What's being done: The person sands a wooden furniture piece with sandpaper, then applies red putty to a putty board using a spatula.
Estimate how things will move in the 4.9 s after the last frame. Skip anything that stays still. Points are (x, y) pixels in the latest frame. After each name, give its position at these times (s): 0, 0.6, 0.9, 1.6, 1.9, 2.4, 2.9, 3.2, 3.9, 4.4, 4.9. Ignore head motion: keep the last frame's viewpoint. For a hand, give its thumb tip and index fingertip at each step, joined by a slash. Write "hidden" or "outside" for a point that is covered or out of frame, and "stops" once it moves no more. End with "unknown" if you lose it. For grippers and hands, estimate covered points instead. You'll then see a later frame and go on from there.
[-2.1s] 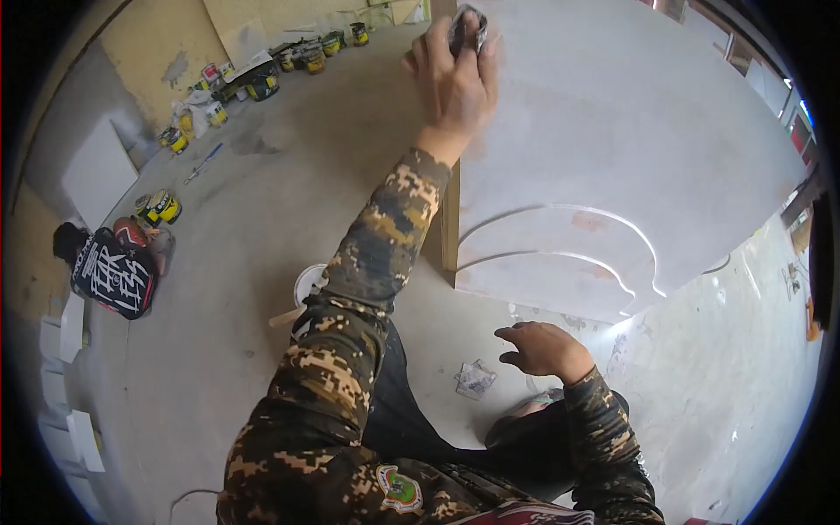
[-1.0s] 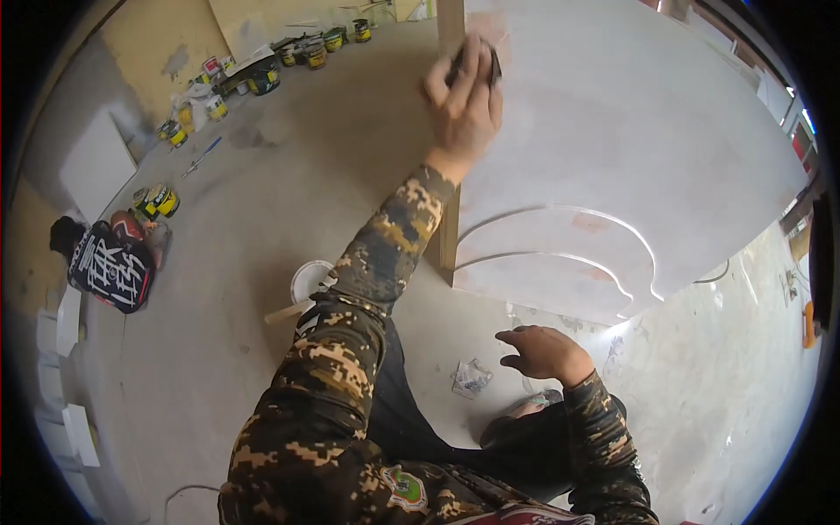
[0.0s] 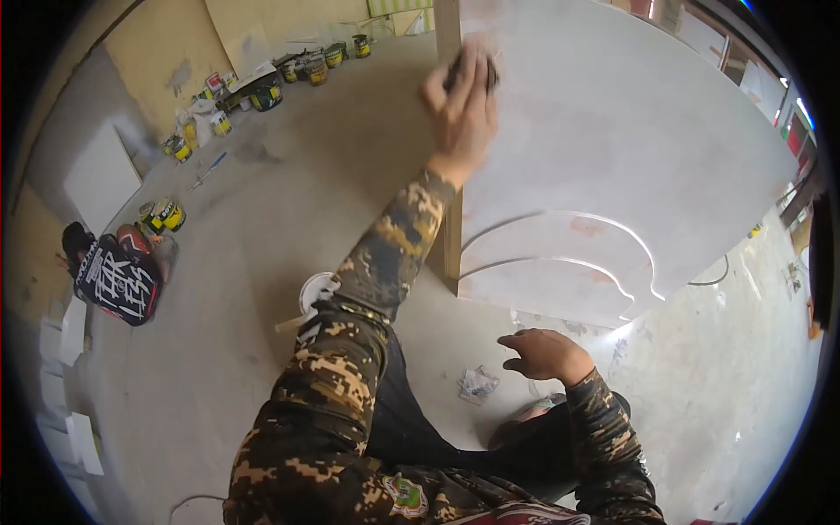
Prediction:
dark folded sandpaper: (472, 72) (471, 46) (468, 41) (476, 79) (479, 108) (485, 51) (492, 77) (496, 45) (501, 50) (485, 134) (474, 116)
left hand: (491, 90)/(483, 59) (486, 70)/(482, 37) (490, 62)/(483, 30) (493, 104)/(491, 77) (486, 124)/(487, 97) (497, 72)/(495, 37) (501, 100)/(503, 67) (502, 68)/(509, 36) (505, 70)/(518, 43) (488, 150)/(500, 125) (478, 131)/(487, 106)
right hand: (510, 363)/(507, 343) (506, 357)/(504, 338) (503, 354)/(501, 335) (512, 354)/(509, 330) (517, 354)/(514, 331) (515, 358)/(513, 334) (517, 368)/(514, 347) (511, 360)/(506, 335) (515, 360)/(512, 338) (522, 355)/(519, 333) (523, 349)/(519, 323)

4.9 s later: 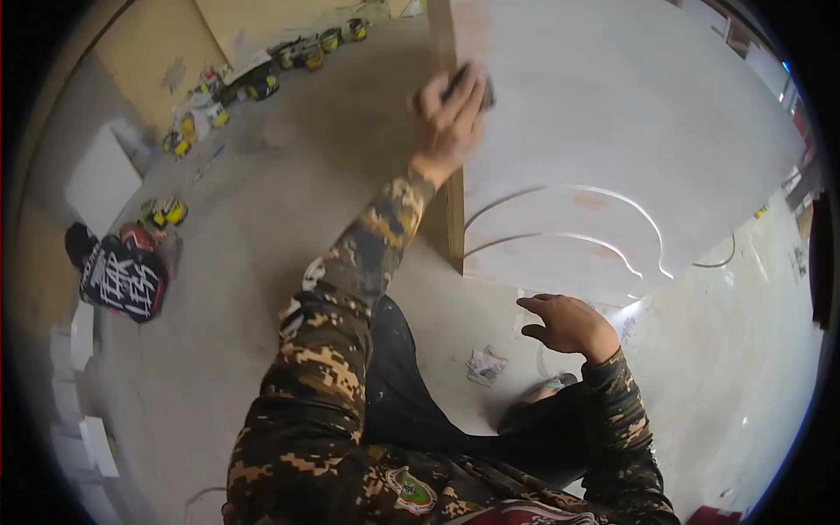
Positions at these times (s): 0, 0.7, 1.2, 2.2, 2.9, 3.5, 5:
dark folded sandpaper: (470, 89) (463, 80) (456, 46) (466, 54) outside (479, 56) (453, 9)
left hand: (474, 105)/(482, 79) (476, 96)/(477, 67) (467, 65)/(468, 34) (476, 68)/(478, 42) (474, 5)/outside (485, 81)/(489, 51) (473, 28)/outside
right hand: (529, 330)/(525, 302) (524, 340)/(521, 315) (521, 339)/(517, 313) (527, 351)/(522, 326) (513, 353)/(510, 333) (512, 343)/(506, 319) (525, 350)/(521, 325)

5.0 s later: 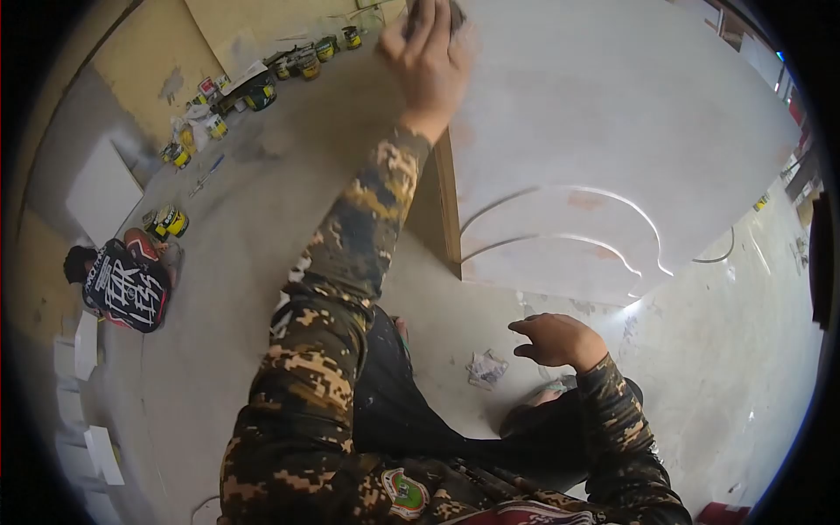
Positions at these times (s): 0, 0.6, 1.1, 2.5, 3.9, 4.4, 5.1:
dark folded sandpaper: (434, 17) (459, 84) (466, 26) (511, 241) (575, 59) (582, 55) (595, 69)
left hand: (455, 35)/(451, 4) (463, 101)/(469, 72) (470, 53)/(481, 25) (507, 211)/(522, 225) (477, 338)/(492, 301) (466, 353)/(485, 320) (471, 353)/(488, 320)
right hand: (521, 351)/(516, 326) (517, 336)/(512, 313) (515, 339)/(509, 315) (525, 275)/(541, 251) (576, 98)/(543, 62) (585, 99)/(554, 57) (595, 113)/(573, 60)

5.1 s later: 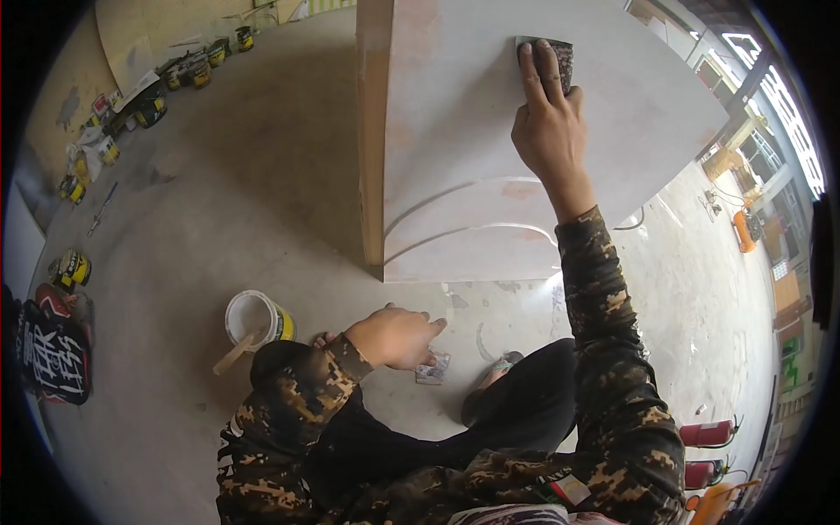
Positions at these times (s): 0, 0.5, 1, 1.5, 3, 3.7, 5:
dark folded sandpaper: (545, 64) (463, 98) (634, 54) (632, 85) (655, 105) (691, 131) (712, 131)
left hand: (429, 361)/(436, 323) (424, 356)/(429, 319) (425, 351)/(431, 314) (422, 350)/(431, 312) (397, 355)/(405, 318) (412, 358)/(420, 320) (418, 362)/(428, 327)
right hand: (539, 106)/(524, 54) (488, 137)/(445, 103) (614, 86)/(624, 42) (593, 101)/(635, 62) (641, 109)/(666, 96) (687, 127)/(701, 122) (691, 121)/(701, 118)

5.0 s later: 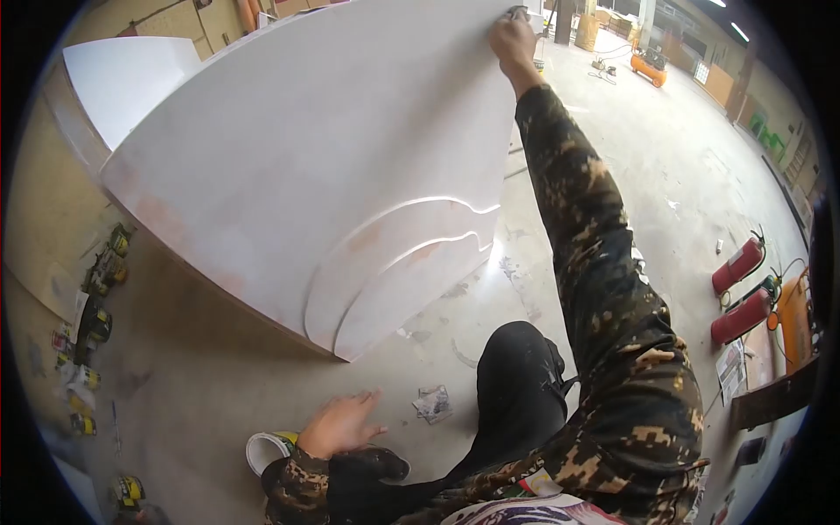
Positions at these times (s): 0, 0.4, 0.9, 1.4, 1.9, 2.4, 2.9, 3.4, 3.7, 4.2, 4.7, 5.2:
dark folded sandpaper: (517, 17) (468, 7) (514, 4) (474, 15) (428, 151) (452, 168) (493, 193) (479, 222) (487, 212) (498, 219) (484, 215) (498, 204)
left hand: (381, 429)/(374, 395) (381, 432)/(375, 396) (386, 432)/(380, 395) (387, 429)/(382, 395) (376, 421)/(371, 388) (386, 421)/(379, 388) (379, 422)/(370, 393) (394, 417)/(386, 388) (387, 417)/(378, 392) (381, 423)/(372, 398) (375, 427)/(364, 403) (372, 424)/(359, 403)
right hand: (489, 27)/(498, 15) (480, 16)/outside outside (475, 13)/outside (419, 169)/(424, 134) (435, 178)/(453, 154) (478, 195)/(484, 192) (473, 223)/(484, 219) (486, 212)/(491, 210) (491, 216)/(494, 215) (480, 215)/(486, 210) (494, 203)/(499, 201)

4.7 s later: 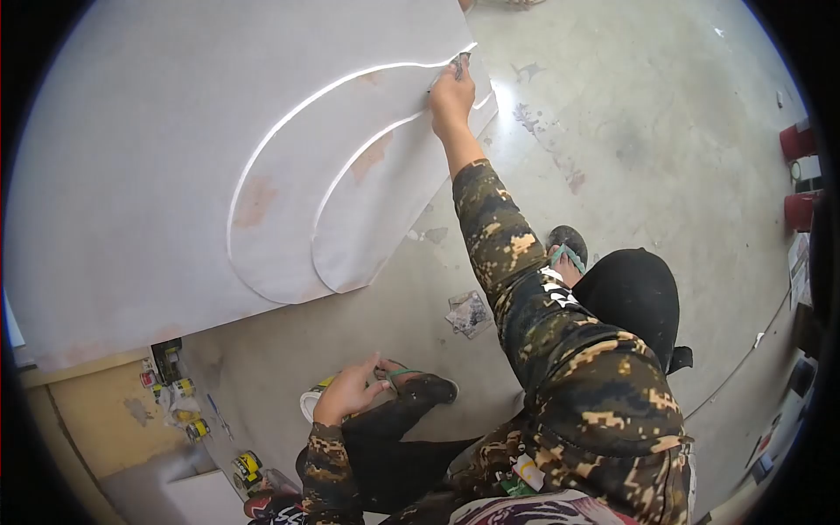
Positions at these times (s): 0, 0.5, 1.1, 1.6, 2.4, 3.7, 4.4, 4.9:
dark folded sandpaper: (461, 64) (476, 44) (448, 36) (471, 22) (444, 32) outside outside (311, 28)
right hand: (452, 67)/(462, 56) (468, 44)/(478, 38) (440, 44)/(457, 32) (463, 26)/(475, 20) (438, 40)/(450, 28) (427, 1)/outside (280, 15)/outside (291, 78)/(293, 21)

